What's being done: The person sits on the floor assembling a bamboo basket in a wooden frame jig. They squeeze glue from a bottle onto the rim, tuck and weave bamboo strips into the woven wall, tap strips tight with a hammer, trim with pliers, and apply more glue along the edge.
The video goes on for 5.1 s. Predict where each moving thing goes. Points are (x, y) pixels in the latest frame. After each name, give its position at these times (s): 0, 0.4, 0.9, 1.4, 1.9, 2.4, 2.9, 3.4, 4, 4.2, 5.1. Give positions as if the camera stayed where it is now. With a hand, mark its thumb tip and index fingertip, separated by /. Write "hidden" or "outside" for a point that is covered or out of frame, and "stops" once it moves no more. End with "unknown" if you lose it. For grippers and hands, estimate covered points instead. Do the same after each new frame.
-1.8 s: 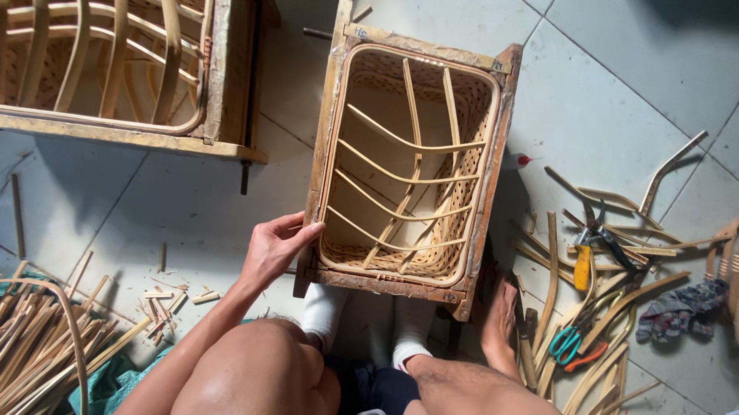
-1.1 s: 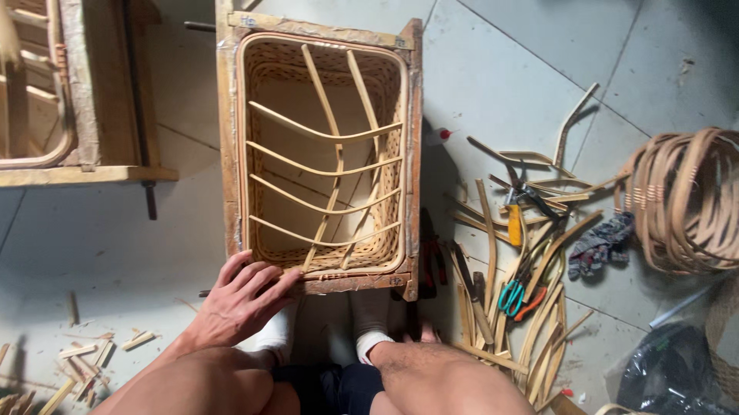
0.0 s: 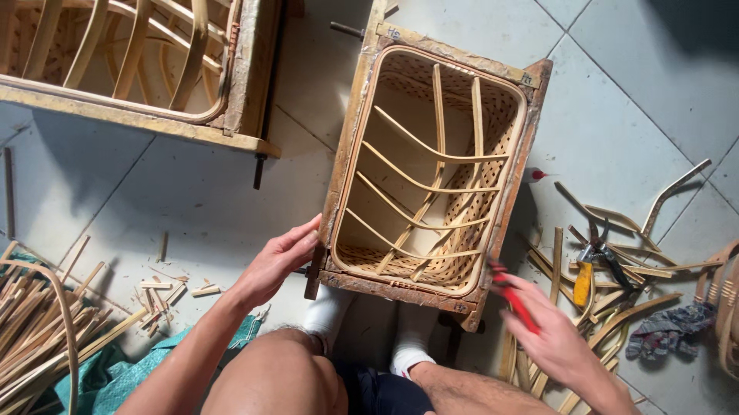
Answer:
small wooden jig with woven basket: (425, 173) (439, 165) (440, 168) (442, 167) (443, 172) (429, 174) (426, 175) (416, 165) (387, 138) (382, 134) (383, 125)
large wooden jig with woven basket: (133, 63) (133, 63) (133, 63) (133, 63) (133, 63) (133, 63) (141, 18) (114, 29) stops
red-handled pliers: (513, 296) (390, 260) (385, 268) (397, 258) (395, 260) (547, 277) (498, 309) (481, 304) (443, 241) (381, 203) (426, 236)
left hand: (317, 242)/(321, 217) (346, 262)/(326, 213) (348, 267)/(326, 216) (351, 293)/(352, 262) (351, 289)/(352, 273) (201, 155)/(150, 156) (116, 54)/(78, 86) (334, 239)/(312, 197) (309, 252)/(306, 261) (327, 231)/(319, 250) (306, 216)/(296, 240)
right hand: (511, 322)/(497, 293) (444, 264)/(413, 245) (434, 280)/(432, 266) (442, 259)/(441, 248) (443, 260)/(448, 250) (523, 296)/(529, 267) (463, 332)/(486, 309) (446, 323)/(473, 298) (470, 276)/(452, 249) (430, 225)/(398, 203) (468, 266)/(442, 233)

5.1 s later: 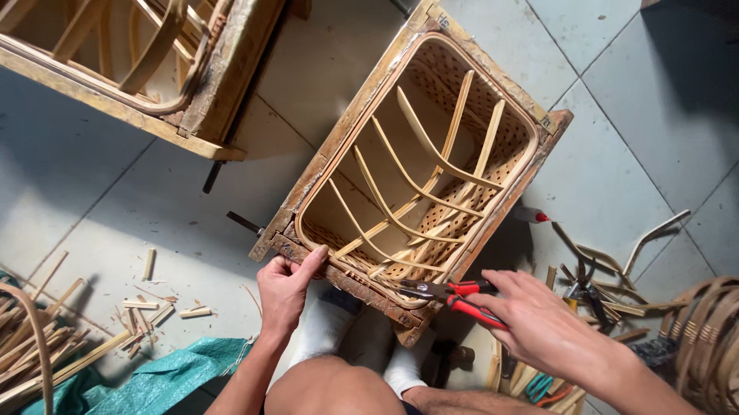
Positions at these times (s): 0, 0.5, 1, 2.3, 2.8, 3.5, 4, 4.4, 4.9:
small wooden jig with woven basket: (416, 173) (427, 182) (418, 201) (417, 214) (424, 213) (424, 217) (419, 213) (428, 215) (429, 211)
red-handled pliers: (450, 294) (516, 309) (477, 298) hidden (487, 314) stops
dark hammer: (450, 363) (450, 363) (450, 363) (450, 363) (450, 363) (450, 363) (450, 363) (467, 373) (421, 367)
glue bottle with red nozzle: (530, 216) (530, 216) (530, 216) (530, 216) (532, 222) (521, 198) stops
left hand: (318, 253)/(304, 276) (316, 221)/(293, 187) (312, 260)/(290, 242) (323, 297)/(311, 261) (331, 338)/(371, 322) (367, 330)/(376, 313) (342, 342)/(375, 326) (341, 314)/(322, 266) (331, 304)/(317, 253)
right hand: (490, 329)/(464, 288) (506, 333)/(499, 323) (474, 315)/(477, 316) (483, 323)/(488, 298) (521, 222)/(529, 220) (503, 215)/(518, 186) (459, 369)/(463, 362) (458, 403)/(457, 395) (420, 381)/(418, 342)

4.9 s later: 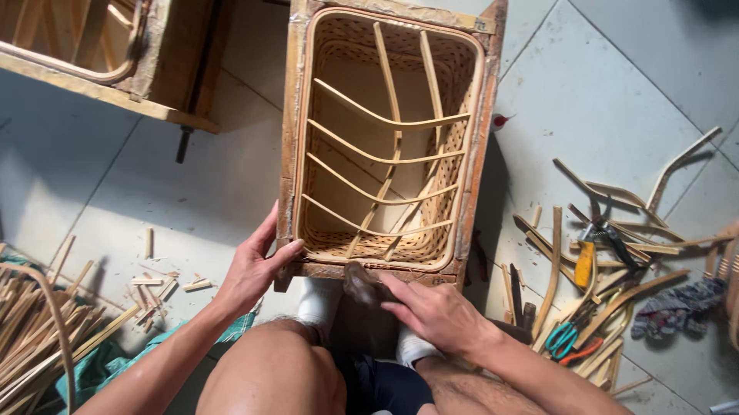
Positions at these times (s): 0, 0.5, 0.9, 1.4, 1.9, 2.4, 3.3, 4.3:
small wooden jig with woven basket: (390, 144) (384, 143) (375, 148) (375, 152) (374, 159) (385, 152) stops
dark hammer: (387, 295) (415, 296) (485, 311) (507, 190) (528, 79) (414, 73) (325, 28) (356, 121)
left hand: (298, 246)/(282, 200) (297, 247)/(284, 200) (294, 251)/(281, 207) (283, 217)/(279, 187) (298, 138)/(292, 111) (261, 129)/(288, 129) (294, 205)/(284, 180) (292, 205)/(283, 179)
right hand: (394, 315)/(389, 276) (420, 312)/(416, 277) (475, 318)/(479, 288) (496, 199)/(496, 180) (516, 91)/(510, 90) (426, 106)/(412, 70) (334, 34)/(325, 9) (371, 145)/(358, 108)

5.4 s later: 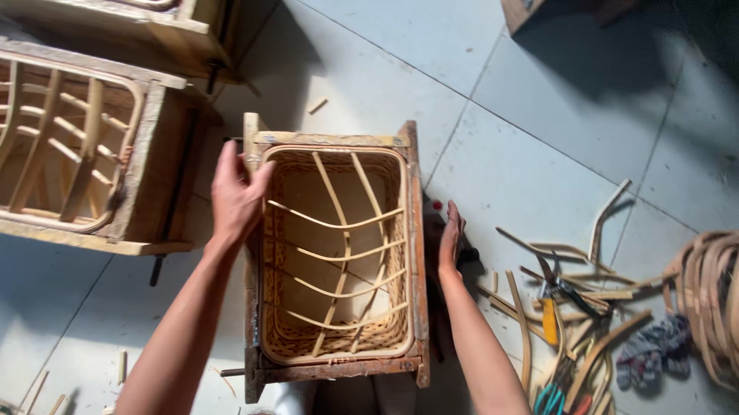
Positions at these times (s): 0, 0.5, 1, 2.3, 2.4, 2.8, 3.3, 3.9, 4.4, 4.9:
glue bottle with red nozzle: (434, 207) (459, 177) (340, 147) (359, 153) (359, 152) (379, 154) (387, 154) (409, 152) (410, 150) (404, 147)
left hand: (270, 171)/(231, 142) (282, 167)/(247, 135) (287, 167)/(250, 133) (286, 170)/(243, 131) (286, 171)/(243, 131) (285, 172)/(242, 130) (283, 173)/(238, 130) (280, 175)/(238, 130) (280, 172)/(245, 131) (280, 174)/(247, 132)
right hand: (440, 224)/(451, 204) (446, 192)/(461, 173) (347, 164)/(348, 137) (367, 170)/(367, 144) (367, 169)/(366, 144) (383, 172)/(387, 147) (395, 171)/(397, 147) (414, 167)/(414, 145) (415, 164)/(416, 141) (413, 162)/(413, 137)

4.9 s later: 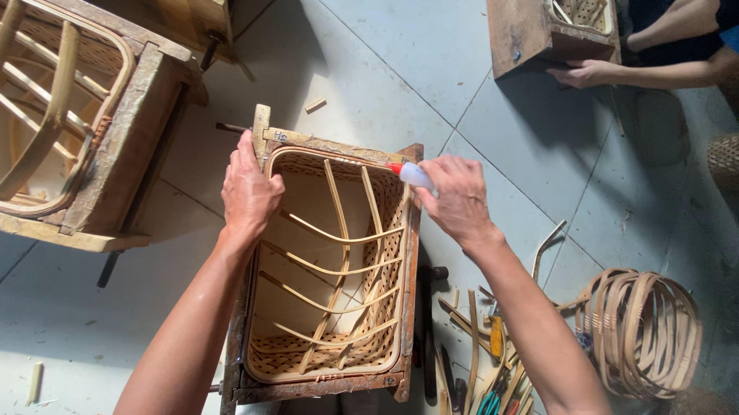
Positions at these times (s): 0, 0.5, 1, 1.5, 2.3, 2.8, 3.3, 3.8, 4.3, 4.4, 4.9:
glue bottle with red nozzle: (413, 175) (427, 182) (440, 211) (418, 249) (415, 288) (415, 297) (413, 316) (411, 359) (407, 356) (406, 363) (407, 382)
right hand: (416, 189)/(421, 167) (427, 195)/(433, 176) (432, 230)/(439, 217) (425, 250)/(418, 262) (421, 288)/(412, 299) (423, 300)/(413, 312) (420, 319)/(411, 330) (417, 363)/(408, 370) (414, 359)/(405, 369) (413, 367)/(406, 376) (411, 385)/(402, 389)

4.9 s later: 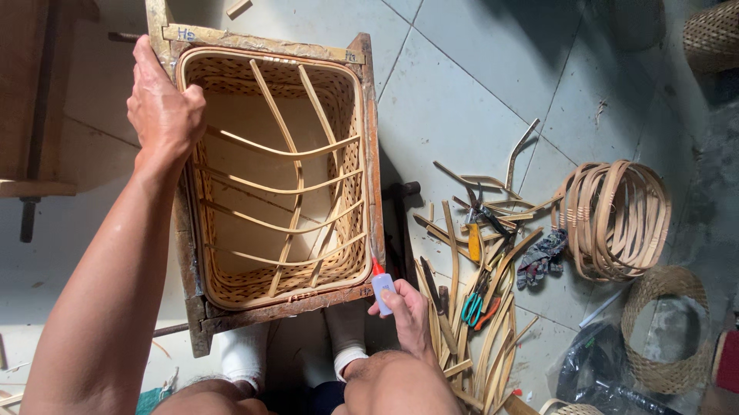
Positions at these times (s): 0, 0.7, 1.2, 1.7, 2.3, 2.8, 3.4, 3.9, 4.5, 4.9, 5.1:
small wooden jig with woven basket: (277, 180) (278, 178) (280, 170) (281, 170) (285, 167) (284, 168) (280, 168) (281, 166) (287, 167) stops
glue bottle with red nozzle: (383, 290) (396, 314) (388, 296) (387, 297) (362, 295) (346, 294) (318, 296) (299, 300) (233, 229) (214, 228) (210, 229)
left hand: (182, 94)/(142, 37) (191, 148)/(168, 115) (218, 306)/(188, 260) (217, 305)/(189, 260) (221, 303)/(189, 255) (223, 303)/(189, 252) (222, 302)/(188, 250) (220, 301)/(189, 250) (212, 288)/(196, 257) stops
right hand: (387, 291)/(380, 298) (393, 328)/(399, 307) (393, 309)/(394, 281) (394, 307)/(392, 284) (372, 306)/(367, 281) (355, 306)/(346, 279) (326, 307)/(318, 282) (314, 310)/(311, 290) (258, 214)/(225, 205) (239, 215)/(202, 204) (236, 215)/(201, 205)

